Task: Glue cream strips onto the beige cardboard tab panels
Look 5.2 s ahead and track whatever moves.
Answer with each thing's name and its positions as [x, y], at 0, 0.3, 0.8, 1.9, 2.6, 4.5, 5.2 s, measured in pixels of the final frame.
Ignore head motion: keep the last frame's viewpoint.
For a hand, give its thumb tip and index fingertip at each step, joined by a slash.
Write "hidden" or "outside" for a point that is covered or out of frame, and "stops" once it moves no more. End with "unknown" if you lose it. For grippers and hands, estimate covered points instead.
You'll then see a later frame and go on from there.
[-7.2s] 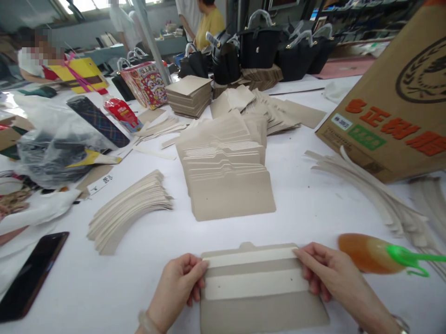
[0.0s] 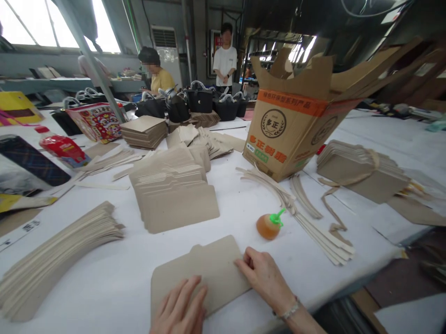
glue bottle with green nozzle: [269, 225] [269, 225] [312, 224] [275, 257] [273, 261] [274, 269] [258, 256]
right hand: [240, 259]/[247, 272] [273, 239]/[283, 223] [327, 229]/[310, 218] [274, 260]/[282, 236] [272, 268]/[280, 241] [270, 276]/[277, 249] [259, 249]/[257, 237]

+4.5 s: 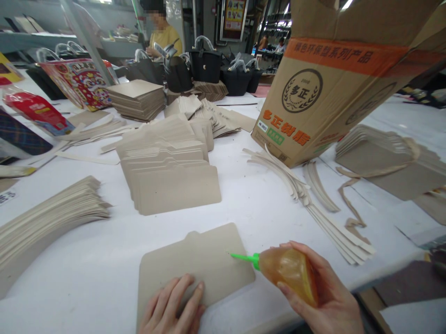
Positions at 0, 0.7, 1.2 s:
glue bottle with green nozzle: [286, 270] [267, 253] [201, 286]
left hand: [194, 303]/[201, 286] [188, 322]/[197, 300] outside/[188, 312]
right hand: [282, 279]/[292, 247] [272, 247]/[267, 230] [194, 298]/[210, 255]

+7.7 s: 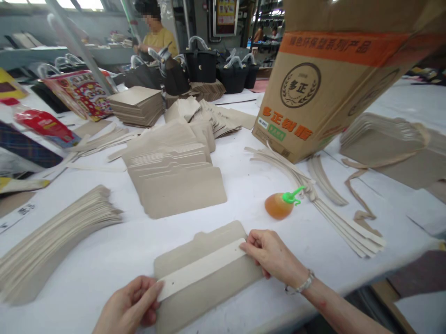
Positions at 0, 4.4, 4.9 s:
left hand: [168, 279]/[159, 299] [162, 273]/[162, 280] [159, 266]/[157, 287]
right hand: [244, 245]/[253, 253] [237, 228]/[244, 240] [237, 228]/[244, 237]

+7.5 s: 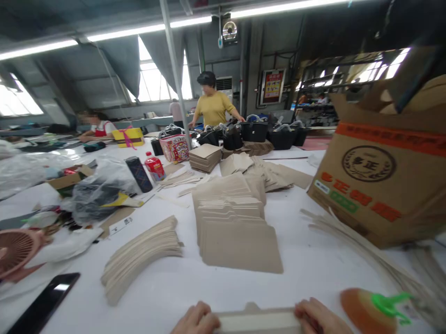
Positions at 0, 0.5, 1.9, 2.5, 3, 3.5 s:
glue bottle with green nozzle: [369, 311] [369, 311] [369, 311] [369, 311] [381, 323] outside
beige cardboard tab panel: [241, 246] [241, 246] outside outside stops

